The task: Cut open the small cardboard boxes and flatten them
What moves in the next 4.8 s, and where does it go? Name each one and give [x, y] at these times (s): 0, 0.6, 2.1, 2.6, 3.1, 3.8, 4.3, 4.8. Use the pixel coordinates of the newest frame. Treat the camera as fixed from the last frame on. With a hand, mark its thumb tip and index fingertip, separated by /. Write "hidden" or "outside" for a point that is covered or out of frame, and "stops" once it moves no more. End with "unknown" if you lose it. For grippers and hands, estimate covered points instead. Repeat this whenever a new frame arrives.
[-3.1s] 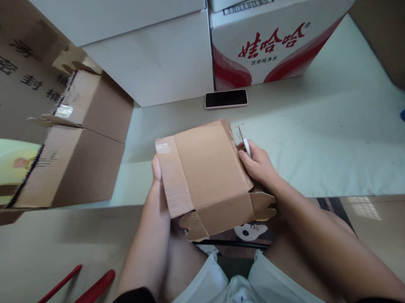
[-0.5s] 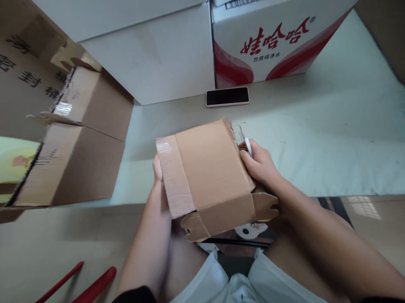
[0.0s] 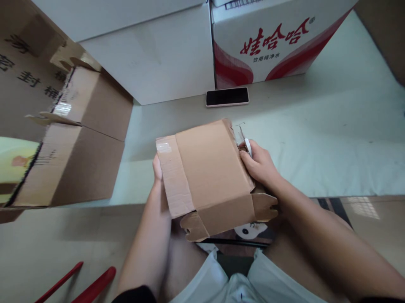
small brown cardboard box: [211, 176] [211, 176] [211, 175] [195, 156] [195, 154] [218, 134] [219, 134] [148, 101]
white utility knife: [248, 146] [248, 146] [248, 146] [255, 142] [256, 149] [260, 142] [267, 139] [266, 146]
right hand: [241, 152]/[238, 150] [241, 152]/[238, 150] [240, 151]/[238, 150] [249, 147]/[244, 147] [242, 152]/[248, 156] [247, 146]/[251, 145] [249, 144]/[256, 142] [259, 137]/[258, 136]

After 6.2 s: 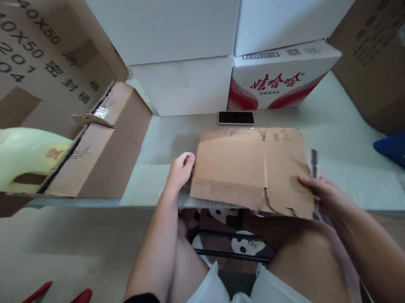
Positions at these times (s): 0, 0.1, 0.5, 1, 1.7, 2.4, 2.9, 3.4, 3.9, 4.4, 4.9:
small brown cardboard box: [252, 170] [266, 165] outside hidden hidden hidden hidden hidden hidden hidden hidden
white utility knife: [315, 177] [316, 172] [327, 144] [339, 115] [66, 204] [64, 141] [267, 138] [272, 219] [269, 232] [266, 210] [251, 179]
small brown cardboard box: [92, 162] [92, 162] [92, 162] [92, 162] [86, 170] [93, 163] [204, 140] [223, 180] [222, 182] [230, 178] [222, 164]
left hand: [194, 155]/[196, 159] [193, 155]/[195, 159] [195, 154]/[197, 158] [184, 154]/[188, 159] [168, 157]/[173, 162] unknown

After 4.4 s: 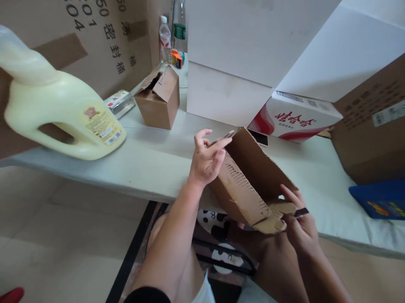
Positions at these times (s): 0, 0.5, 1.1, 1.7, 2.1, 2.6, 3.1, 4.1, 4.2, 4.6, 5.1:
white utility knife: [296, 214] [283, 187] [285, 185] [324, 189] [308, 188] [296, 189] [297, 181] [320, 186] [315, 185] [297, 180] [307, 187]
small brown cardboard box: [252, 183] [245, 170] [234, 169] [232, 146] [245, 161] [226, 162] [214, 161] [236, 153] stops
left hand: [220, 151]/[229, 143] [206, 145]/[209, 145] [210, 146]/[218, 143] [202, 138]/[205, 142] [234, 168]/[225, 181] [230, 150]/[225, 136] [217, 148]/[218, 145] [242, 159]/[240, 148] stops
right hand: [283, 209]/[278, 186] [264, 182]/[284, 165] [271, 175]/[268, 168] [281, 180]/[272, 159] [298, 178]/[284, 164] [280, 187]/[265, 183] [290, 172]/[282, 174] [307, 173]/[287, 164] unknown

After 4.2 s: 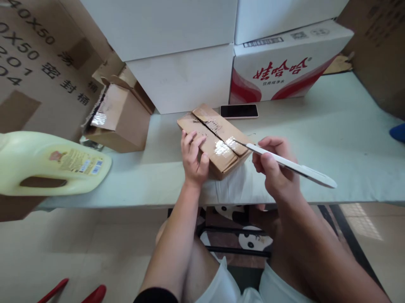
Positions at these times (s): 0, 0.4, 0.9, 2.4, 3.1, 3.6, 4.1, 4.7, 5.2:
white utility knife: [288, 165] [264, 164] [279, 170] [252, 176] stops
small brown cardboard box: [215, 141] [215, 141] [216, 144] [214, 138] [222, 143] [219, 150] [203, 144] [291, 120] outside

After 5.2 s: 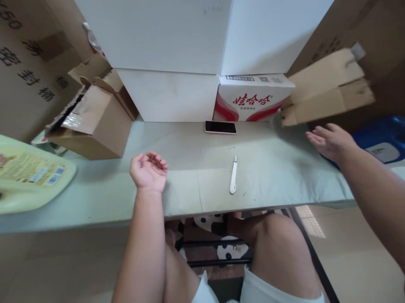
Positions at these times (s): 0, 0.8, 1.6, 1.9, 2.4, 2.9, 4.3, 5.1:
white utility knife: [234, 176] [234, 176] [234, 176] [234, 176] [234, 176] hidden [231, 166] hidden
small brown cardboard box: [92, 123] [92, 123] [189, 164] [193, 178] [172, 175] [205, 151] [187, 166] [191, 169]
left hand: [142, 155]/[151, 156] [86, 178]/[93, 179] [114, 166]/[111, 160] [155, 158]/[153, 147] [134, 156]/[140, 149] [180, 155]/[185, 163] [155, 151]/[153, 152] [164, 151]/[161, 152]
right hand: [310, 129]/[315, 129] [95, 164]/[76, 160] [190, 174]/[191, 147] [208, 197]/[199, 187] [220, 179]/[211, 173] [231, 184]/[227, 158] [234, 177]/[228, 168] [261, 173]/[254, 167]

